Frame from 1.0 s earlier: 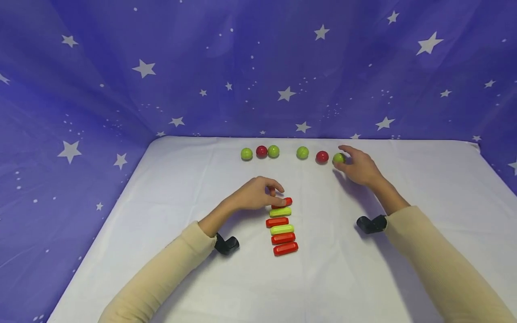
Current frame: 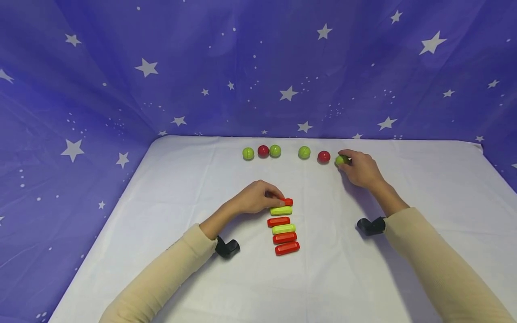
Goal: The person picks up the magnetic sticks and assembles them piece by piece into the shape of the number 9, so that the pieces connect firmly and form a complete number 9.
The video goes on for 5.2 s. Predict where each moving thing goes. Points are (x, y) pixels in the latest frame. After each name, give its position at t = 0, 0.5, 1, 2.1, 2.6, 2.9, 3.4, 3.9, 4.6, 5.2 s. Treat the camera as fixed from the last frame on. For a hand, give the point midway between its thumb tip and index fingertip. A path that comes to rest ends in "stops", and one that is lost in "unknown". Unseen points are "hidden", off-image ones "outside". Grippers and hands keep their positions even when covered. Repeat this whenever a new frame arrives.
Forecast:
green magnetic ball: (340, 161) (342, 161) (325, 163) (312, 186) stops
red magnetic stick: (284, 203) (285, 203) (285, 203) (285, 201) (284, 192) (286, 187) (293, 184) stops
left hand: (282, 204) (282, 204) (282, 204) (283, 202) (282, 196) (285, 189) (291, 186) (295, 187) (293, 187) (269, 160)
right hand: (340, 159) (341, 158) (323, 163) (311, 188) stops

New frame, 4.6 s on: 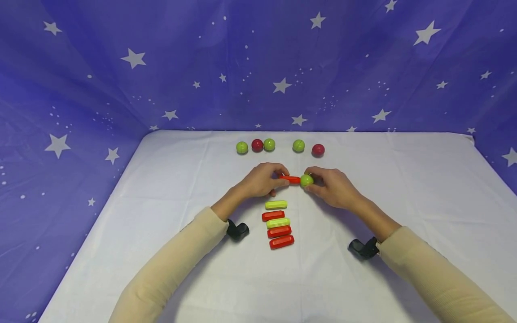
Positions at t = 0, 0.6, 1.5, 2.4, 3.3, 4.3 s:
green magnetic ball: (242, 148) (242, 148) (242, 148) (242, 149) (263, 171) (272, 178)
left hand: (288, 181) (263, 154) (242, 144) (241, 146) (265, 171) (273, 179)

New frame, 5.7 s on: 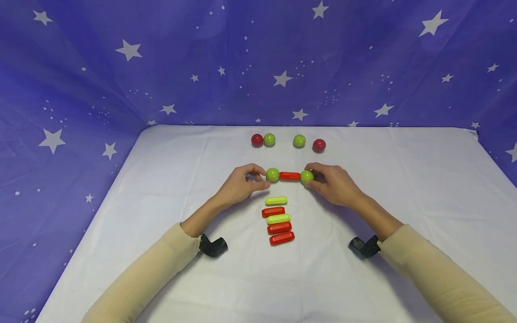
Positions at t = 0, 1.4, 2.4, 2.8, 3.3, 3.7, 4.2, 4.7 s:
yellow magnetic stick: (276, 201) (263, 196) (267, 191) (266, 190) (269, 189) (269, 188) stops
left hand: (267, 181) (264, 199) (269, 188) (266, 186) (270, 185) (269, 183) stops

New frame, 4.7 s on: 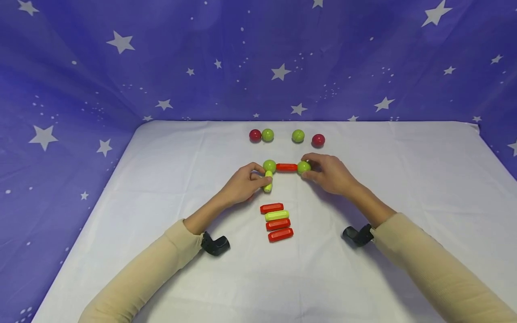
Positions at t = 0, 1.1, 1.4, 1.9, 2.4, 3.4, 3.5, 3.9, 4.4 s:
left hand: (267, 178) (267, 173) (267, 174) (265, 173) (255, 161) (251, 133) (253, 133) (255, 134) (253, 137)

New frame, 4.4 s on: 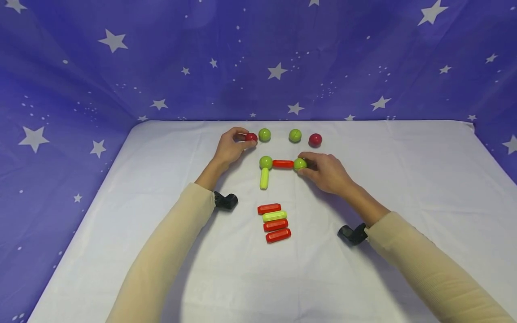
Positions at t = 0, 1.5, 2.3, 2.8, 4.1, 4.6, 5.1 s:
red magnetic ball: (251, 138) (248, 140) (256, 151) (255, 156) (259, 185) (262, 192) (263, 194)
left hand: (250, 137) (249, 139) (256, 149) (255, 156) (259, 187) (262, 195) (264, 197)

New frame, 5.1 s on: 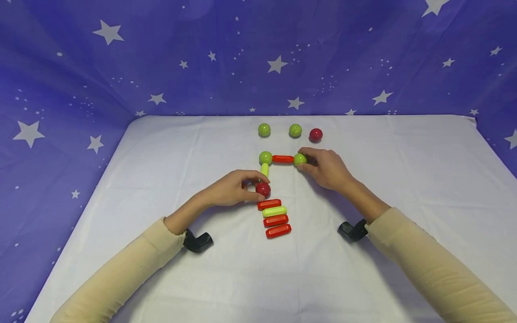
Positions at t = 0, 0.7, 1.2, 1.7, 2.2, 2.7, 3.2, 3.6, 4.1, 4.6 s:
right hand: (298, 160) (298, 161) (298, 161) (298, 161) (298, 161) (298, 161) (298, 161) (299, 160) (295, 175) (274, 200)

